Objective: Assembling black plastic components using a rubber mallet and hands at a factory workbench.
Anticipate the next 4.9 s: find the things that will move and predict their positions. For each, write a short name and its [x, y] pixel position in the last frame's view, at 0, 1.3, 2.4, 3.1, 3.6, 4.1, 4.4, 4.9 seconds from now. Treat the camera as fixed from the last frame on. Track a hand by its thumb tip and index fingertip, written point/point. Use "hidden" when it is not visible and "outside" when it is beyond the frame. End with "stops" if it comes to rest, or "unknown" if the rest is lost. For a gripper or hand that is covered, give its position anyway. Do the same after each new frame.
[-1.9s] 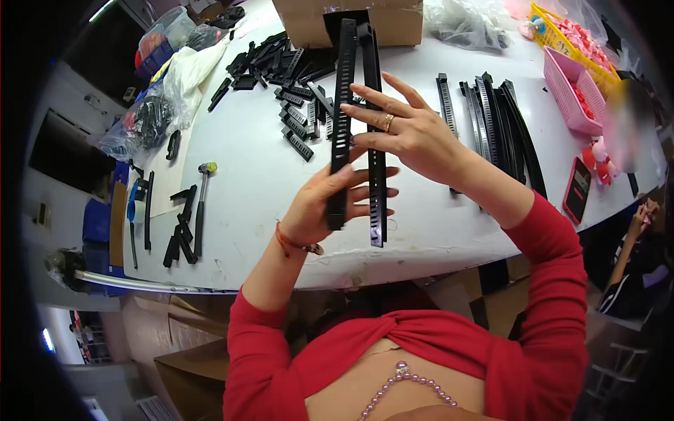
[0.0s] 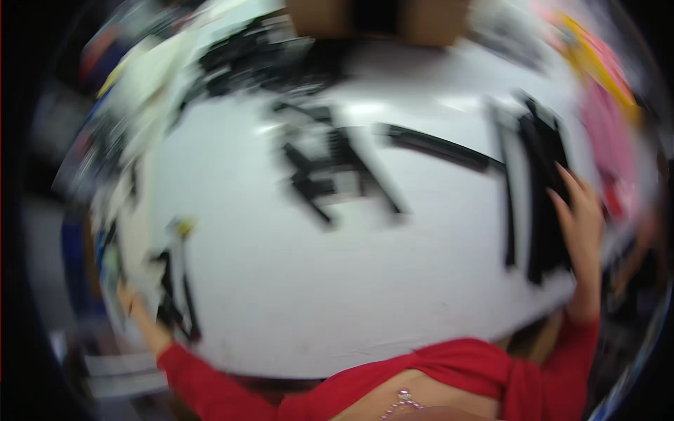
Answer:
long black slotted strip: [116, 247] [314, 171] [438, 250] [376, 216] [595, 157] [573, 171] [570, 171] [575, 194]
long black slotted strip: [548, 174] [559, 187] stops
left hand: [119, 280]/[118, 275] [288, 297]/[275, 274] [385, 320]/[392, 300] [275, 273]/[259, 255] [249, 258]/[248, 239] [238, 258]/[240, 244] [235, 262]/[236, 246] [241, 272]/[239, 255]
right hand: [562, 195]/[569, 170] [584, 153]/[583, 151] [493, 289]/[477, 291] [469, 269]/[462, 252] [595, 221]/[597, 209] [584, 238]/[587, 230] [588, 220]/[592, 210] [481, 242]/[482, 216]

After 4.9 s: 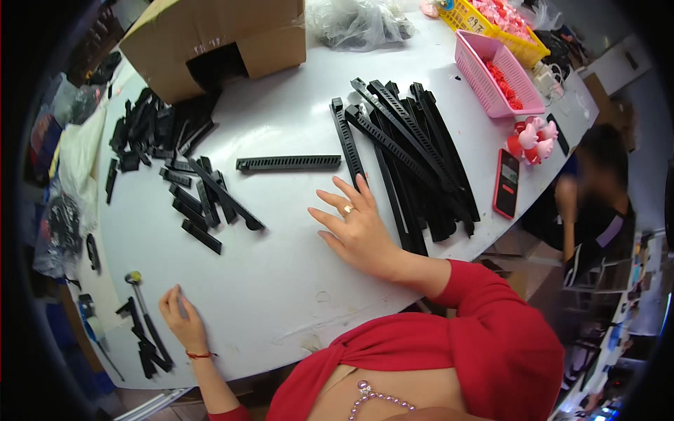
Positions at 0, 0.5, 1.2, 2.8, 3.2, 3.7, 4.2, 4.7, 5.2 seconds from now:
long black slotted strip: [350, 153] [348, 155] [407, 139] stops
medium black slotted rail: [225, 195] [225, 195] [225, 195] [225, 195] [225, 195] [220, 187] [247, 215] [326, 256] [365, 282]
medium black slotted rail: [289, 163] [289, 163] [289, 163] [289, 163] [289, 163] [284, 160] [274, 174] [286, 172] [286, 172]
short black slotted piece: [202, 236] [202, 236] [202, 236] [202, 236] [202, 236] [202, 236] [202, 236] [210, 240] [213, 251]
left hand: [180, 300]/[174, 288] [172, 291]/[168, 280] [189, 399]/[170, 382] unknown
right hand: [326, 229]/[310, 208] [352, 189]/[351, 171] [356, 149]/[350, 138] [322, 195]/[313, 179] [335, 165]/[337, 129] [319, 191]/[324, 165] [304, 210]/[294, 193] [347, 274]/[331, 257] [372, 285]/[357, 280]

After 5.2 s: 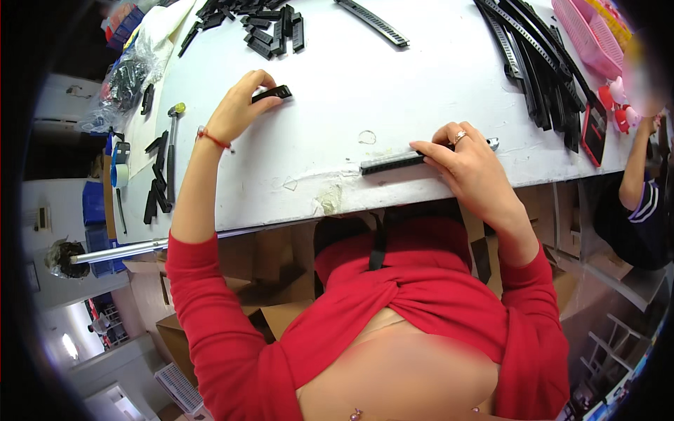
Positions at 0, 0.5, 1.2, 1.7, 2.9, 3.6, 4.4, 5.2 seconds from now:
rubber mallet with yellow tip: [172, 151] [172, 151] [172, 151] [172, 151] [172, 151] [172, 151] [260, 194] [288, 198]
medium black slotted rail: [427, 157] [412, 153] [415, 172] [411, 166] [404, 166] [396, 168] [405, 160] [407, 162]
short black slotted piece: [270, 95] [298, 160] [300, 160] [297, 161] [318, 176] [332, 166] [314, 162] [312, 161]
left hand: [273, 100]/[270, 88] [300, 165]/[306, 143] [299, 170]/[296, 142] [288, 168]/[288, 146] [318, 184]/[322, 166] [317, 171]/[310, 148] [252, 252]/[237, 223] [266, 246]/[258, 216]
right hand: [434, 161]/[418, 146] [404, 165]/[386, 146] [413, 179]/[397, 158] [407, 173]/[399, 161] [389, 175]/[386, 160] [362, 168]/[363, 158] [350, 165]/[357, 153] unknown

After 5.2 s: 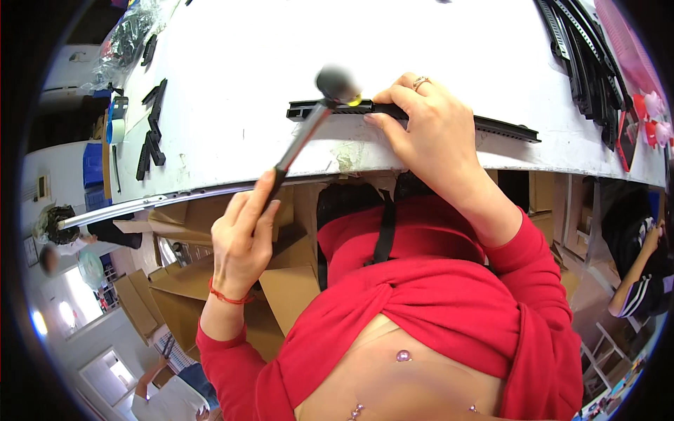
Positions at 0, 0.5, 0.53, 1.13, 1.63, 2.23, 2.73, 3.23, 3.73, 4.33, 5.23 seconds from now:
rubber mallet with yellow tip: [298, 145] [312, 146] [313, 145] [251, 101] [303, 69] [283, 62] [239, 85] [254, 75] stops
medium black slotted rail: [450, 116] [454, 118] [453, 117] [499, 100] hidden hidden hidden [550, 3] [550, 3] [550, 3] hidden
medium black slotted rail: outside outside outside outside outside outside outside outside outside [451, 102] [474, 120]
short black slotted piece: [329, 107] [329, 107] [327, 108] [375, 54] hidden hidden hidden hidden hidden hidden hidden
short black slotted piece: outside outside outside outside outside outside outside outside outside outside [363, 53]
left hand: [266, 203]/[259, 166] [274, 202]/[272, 166] [273, 203]/[270, 166] [245, 158]/[232, 126] [306, 85]/[304, 62] [297, 74]/[291, 54] [248, 121]/[242, 97] [293, 46]/[285, 21] [390, 20]/[395, 7] [362, 39]/[363, 32] [350, 46]/[364, 15]

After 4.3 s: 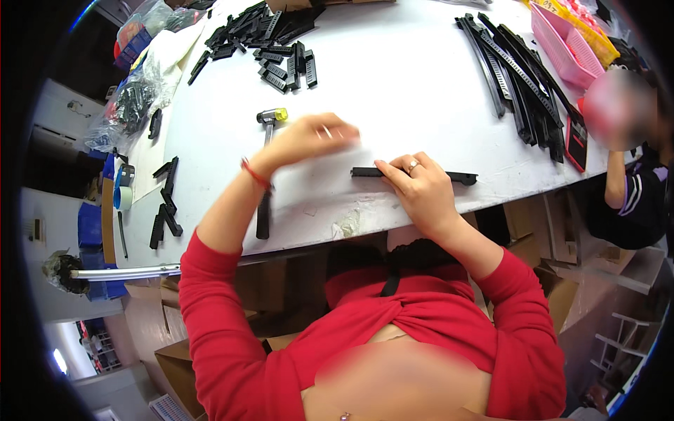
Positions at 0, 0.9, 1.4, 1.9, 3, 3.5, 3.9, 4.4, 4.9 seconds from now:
medium black slotted rail: [415, 175] [433, 184] [426, 188] [411, 187] [413, 199] [401, 196] [431, 191] [398, 181] [401, 199]
short black slotted piece: [274, 82] [347, 145] [325, 186] [323, 195] [317, 208] [325, 205] [338, 207] [304, 194] [329, 201]
left hand: [345, 132]/[344, 124] [337, 140]/[345, 113] [328, 192]/[335, 179] [331, 203]/[334, 183] [323, 214]/[326, 197] [327, 211]/[334, 193] [330, 212]/[333, 200] [313, 199]/[320, 187] [335, 207]/[343, 190]
right hand: [388, 180]/[380, 164] [405, 190]/[393, 177] [402, 193]/[392, 180] [389, 194]/[386, 182] [397, 209]/[381, 196] [385, 200]/[379, 189] [377, 207]/[376, 198] [340, 204]/[342, 198] [364, 207]/[364, 194]

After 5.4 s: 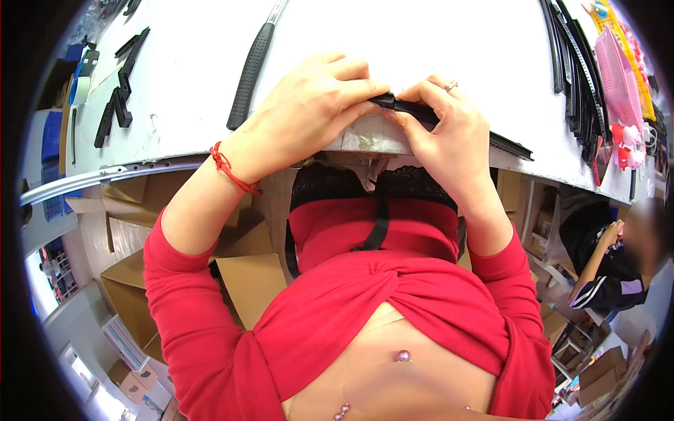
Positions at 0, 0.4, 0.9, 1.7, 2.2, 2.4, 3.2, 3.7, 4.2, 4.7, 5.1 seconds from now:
rubber mallet with yellow tip: [260, 47] [260, 47] [260, 47] [230, 99] [301, 126] [305, 125] [309, 124] [264, 115] [302, 133] [306, 114] [318, 133]
short black slotted piece: [363, 100] [367, 101] [364, 99] [341, 92] [337, 93] [337, 94] [334, 93] [340, 90] [337, 91] [340, 90] [337, 96]
left hand: [364, 107]/[385, 87] [371, 105]/[388, 86] [360, 104]/[383, 80] [220, 172]/[209, 122] [251, 194]/[259, 145] [258, 195]/[272, 147] [251, 195]/[256, 147] [245, 195]/[245, 148] [261, 197]/[276, 151] [257, 191]/[271, 147] [262, 199]/[279, 155]
right hand: [397, 113]/[409, 102] [396, 114]/[404, 97] [391, 110]/[403, 100] [386, 111]/[396, 101] [386, 110]/[395, 100] [386, 114]/[394, 102] [386, 113]/[394, 103] [389, 112]/[395, 100] [384, 109]/[390, 99] stops

